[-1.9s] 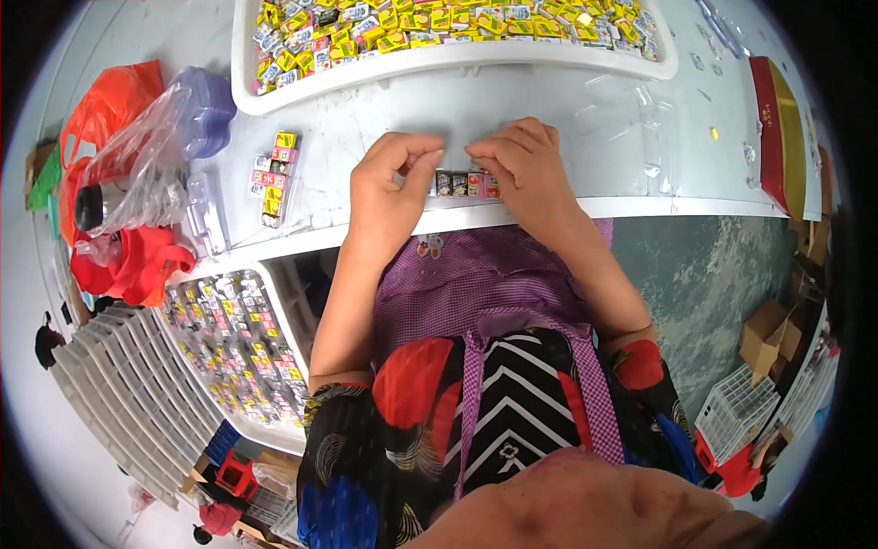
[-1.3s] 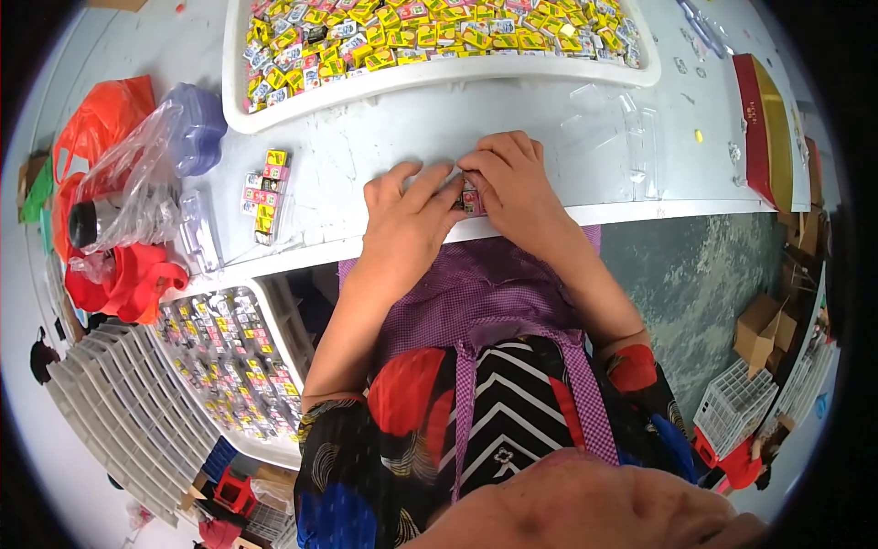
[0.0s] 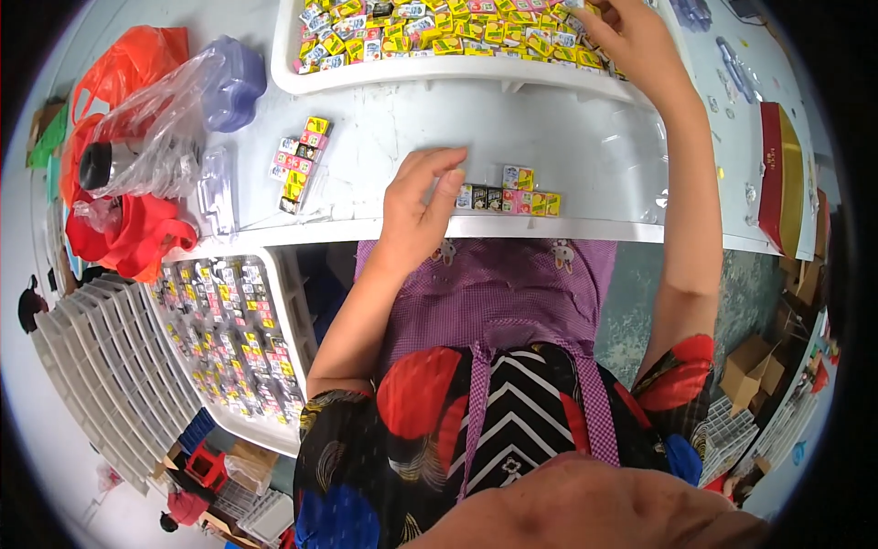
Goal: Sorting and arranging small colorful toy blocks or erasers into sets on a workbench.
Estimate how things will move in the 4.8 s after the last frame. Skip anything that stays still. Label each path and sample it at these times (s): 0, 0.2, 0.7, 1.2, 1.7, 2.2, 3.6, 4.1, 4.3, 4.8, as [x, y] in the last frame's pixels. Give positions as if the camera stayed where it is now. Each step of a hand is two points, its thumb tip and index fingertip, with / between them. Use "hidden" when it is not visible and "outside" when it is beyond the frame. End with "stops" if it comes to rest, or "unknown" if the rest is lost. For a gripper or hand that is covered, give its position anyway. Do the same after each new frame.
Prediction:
clear plastic blister tray of erasers: [508, 199] [508, 199] [508, 199] [508, 199] [508, 199] [498, 183] [286, 159] stops
left hand: [457, 176]/[458, 155] [453, 175]/[454, 154] [457, 175]/[458, 153] [460, 176]/[460, 154] [457, 172]/[461, 150] [488, 165]/[481, 161] [247, 164]/[249, 167] [254, 159]/[256, 165] [252, 158]/[253, 163] [252, 176]/[246, 170]
right hand: [582, 30]/[589, 27] [531, 139]/[520, 121] [506, 195]/[484, 177] [491, 229]/[483, 169] [553, 213]/[575, 144] [489, 246]/[497, 182] [522, 202]/[528, 160] [522, 200]/[529, 159] [521, 199]/[527, 160] [525, 209]/[528, 175]

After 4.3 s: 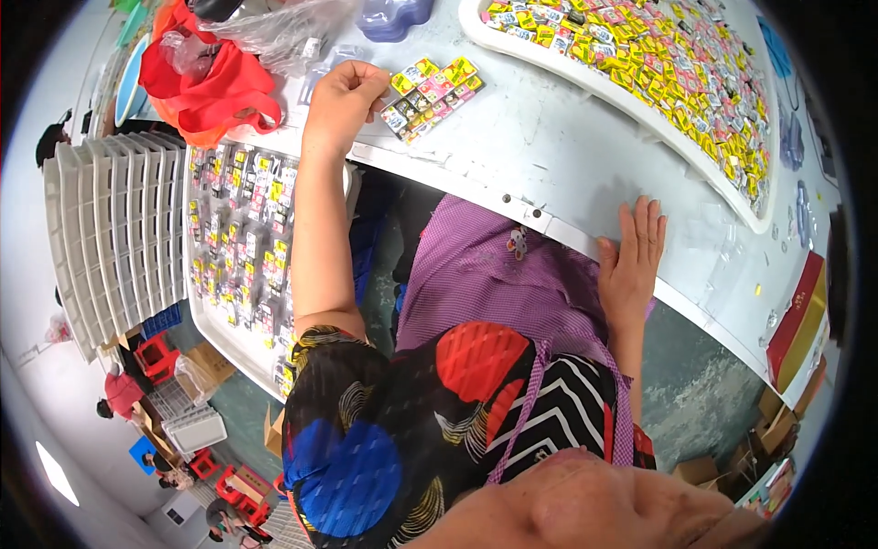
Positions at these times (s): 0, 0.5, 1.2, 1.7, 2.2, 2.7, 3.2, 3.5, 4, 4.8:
clear plastic blister tray of erasers: hidden hidden hidden [651, 222] [651, 222] [651, 222] [651, 222] [651, 222] [651, 222] [623, 217]
pink eraser: hidden hidden hidden hidden [745, 186] [667, 244] [664, 238] [677, 246] stops
pink eraser: hidden hidden hidden hidden hidden hidden [659, 234] [666, 237] [679, 244] [679, 244]
yellow eraser: hidden hidden hidden hidden hidden hidden hidden hidden [736, 172] [618, 220]
left hand: [387, 74]/[383, 80] [377, 91]/[372, 82] [593, 199]/[614, 184] [663, 82]/[675, 76] [667, 78]/[659, 72] [661, 165]/[671, 161] [632, 218]/[644, 217] [622, 227]/[648, 225] [691, 116]/[691, 112] [606, 203]/[608, 198]
right hand: [605, 235]/[624, 205] [603, 245]/[622, 218] [593, 229]/[592, 212] [722, 130]/[722, 114] [710, 171]/[712, 164] [646, 233]/[651, 225] [643, 233]/[648, 221] [686, 226]/[699, 212] [735, 178]/[741, 175] [633, 232]/[621, 223]

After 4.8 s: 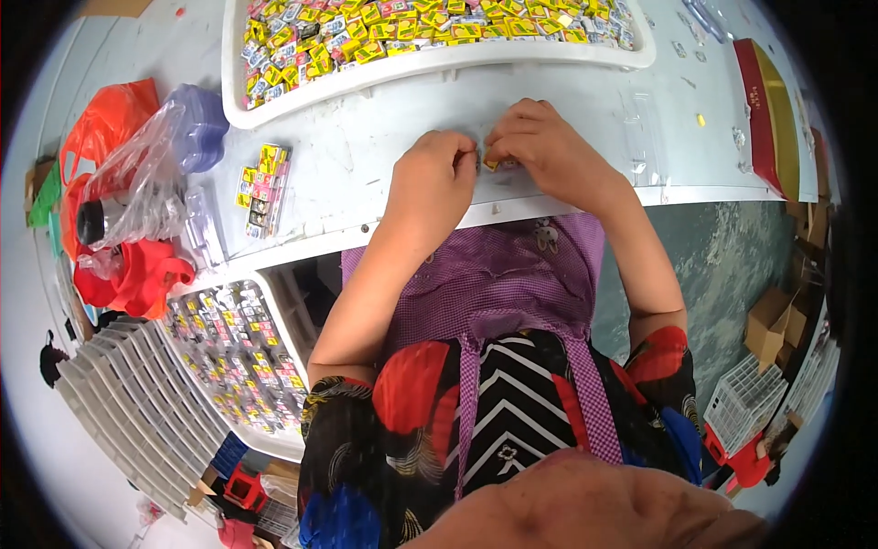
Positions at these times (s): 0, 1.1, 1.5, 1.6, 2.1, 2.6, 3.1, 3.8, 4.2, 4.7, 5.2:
clear plastic blister tray of erasers: [480, 162] [487, 167] [487, 167] [487, 167] [487, 167] [469, 183] [483, 172] [490, 169] [487, 172] stops
left hand: [465, 157]/[465, 151] [442, 45]/[448, 25] [467, 26]/[469, 23] [468, 27]/[471, 25] [439, 169]/[436, 161] [451, 184]/[447, 178] [474, 3]/[472, 1] [446, 33]/[439, 22] outside outside outside
right hand: [514, 161]/[497, 162] [556, 25]/[547, 9] [537, 27]/[538, 17] [545, 33]/[539, 19] [472, 180]/[462, 166] [478, 180]/[471, 171] [536, 139]/[524, 128] [551, 130]/[539, 121] [533, 137]/[526, 129] [517, 146]/[512, 135] [523, 140]/[516, 129]

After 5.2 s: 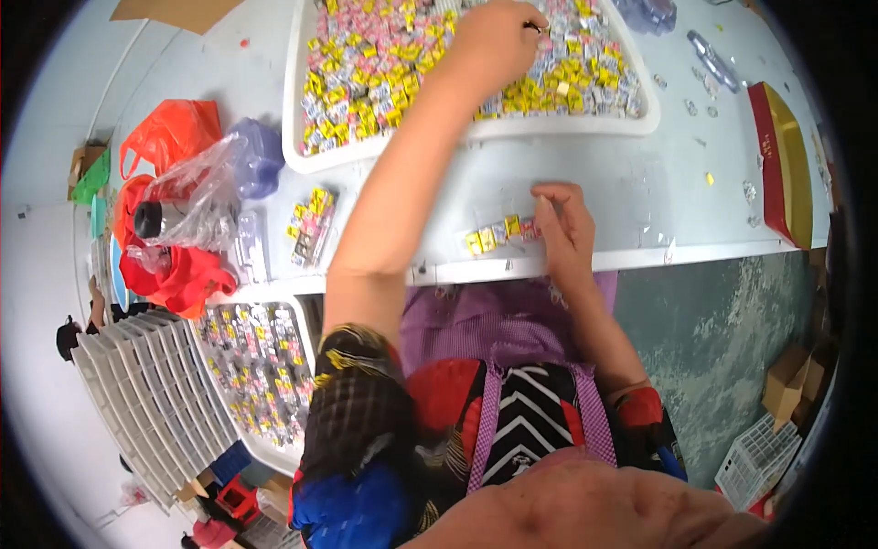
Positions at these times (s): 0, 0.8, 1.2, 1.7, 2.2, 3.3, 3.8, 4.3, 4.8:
clear plastic blister tray of erasers: [501, 232] [497, 233] [499, 232] [496, 233] [496, 233] [494, 214] [499, 221] [503, 229] [501, 231]
yellow eraser: hidden hidden hidden hidden [412, 116] [406, 175] [399, 167] stops
black eraser: [535, 26] [462, 249] [460, 246] [460, 246] [460, 246] [455, 209] [460, 213] [465, 228] [465, 231]
white and blue eraser: [499, 233] [500, 233] [500, 232] [496, 233] [496, 233] [497, 216] hidden hidden hidden
left hand: [536, 42]/[536, 31] [457, 250]/[451, 248] [437, 214]/[432, 200] [420, 118]/[420, 103] [416, 120]/[418, 111] [411, 183]/[412, 168] [475, 234]/[482, 212] [481, 249]/[488, 228] [483, 253]/[486, 232]
right hand: [539, 204]/[534, 194] [514, 214]/[507, 194] [516, 215]/[494, 191] [514, 101]/[505, 69] [495, 91]/[485, 68] [521, 216]/[512, 202] [525, 212]/[511, 199] [530, 216]/[512, 201] [526, 221]/[514, 209]

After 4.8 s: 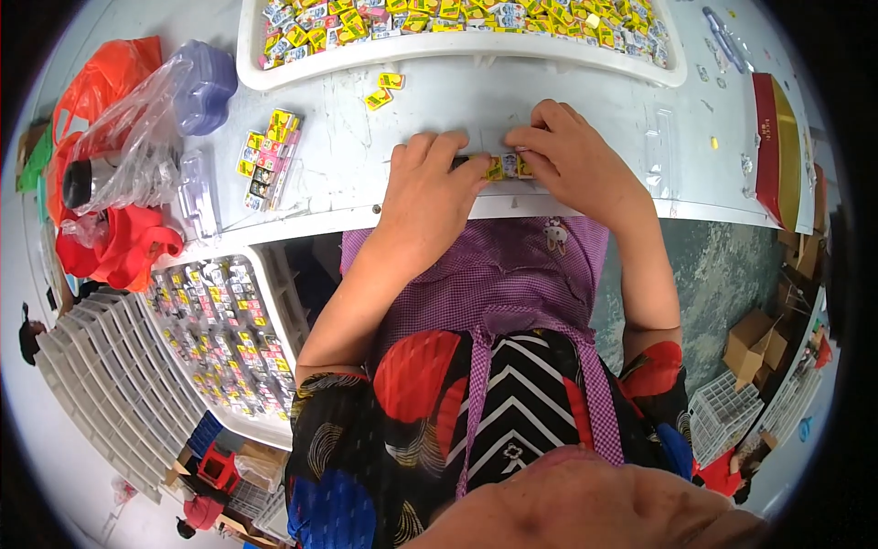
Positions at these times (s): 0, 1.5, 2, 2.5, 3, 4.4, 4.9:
clear plastic blister tray of erasers: [505, 165] [506, 169] [506, 169] [506, 169] [506, 169] [497, 161] [406, 146]
left hand: [478, 188]/[485, 164] [492, 118]/[514, 89] [502, 9]/[496, 7] [511, 8]/outside [483, 139]/[487, 125] [479, 132]/[474, 124] [355, 135]/[351, 139]
right hand: [531, 156]/[517, 141] outside outside [525, 137]/[511, 123] [522, 148]/[510, 137] [488, 213]/[489, 159] [625, 194]/[649, 157]

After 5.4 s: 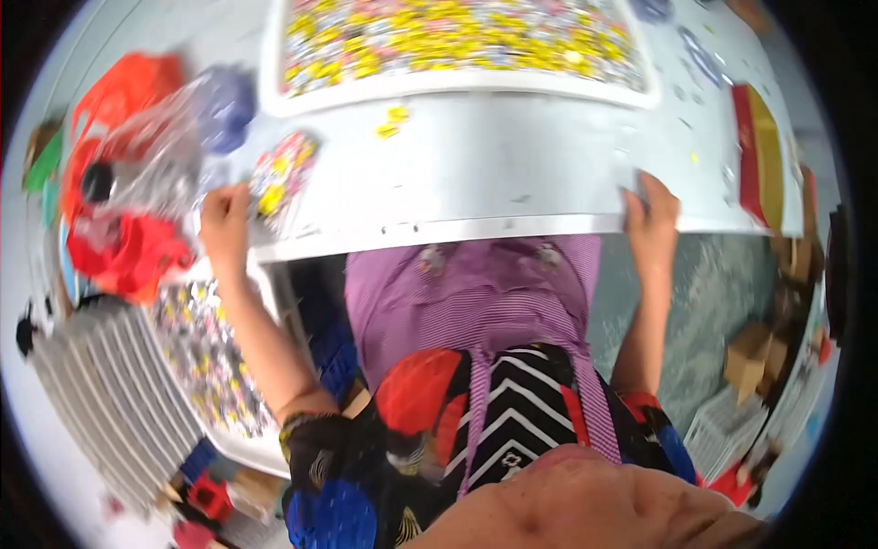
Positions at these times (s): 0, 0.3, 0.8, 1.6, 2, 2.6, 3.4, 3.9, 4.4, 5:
clear plastic blister tray: [631, 167] [574, 186] [478, 166] [461, 178] [496, 178] [483, 174] [464, 154] stops
yellow eraser: [398, 114] [398, 114] [397, 110] [418, 155] [444, 156] [481, 159] [498, 160] [509, 162] [509, 162] hidden
yellow eraser: [388, 130] [388, 130] [396, 141] [410, 161] hidden hidden hidden [493, 161] [493, 161] hidden
left hand: [243, 187]/[240, 193] [241, 181]/[238, 176] [406, 145]/[405, 115] [424, 167]/[429, 142] [484, 188]/[492, 169] [470, 187]/[479, 164] [496, 214]/[509, 161] [450, 38]/[461, 12] [463, 21]/[463, 11] [433, 33]/[436, 10]
right hand: [630, 198]/[644, 178] [577, 193]/[574, 173] [529, 191]/[512, 167] [497, 196]/[494, 168] [501, 193]/[500, 166] [497, 197]/[490, 176] [569, 144]/[572, 122] [572, 56]/[572, 50] [560, 101]/[554, 82] [479, 165]/[478, 157]

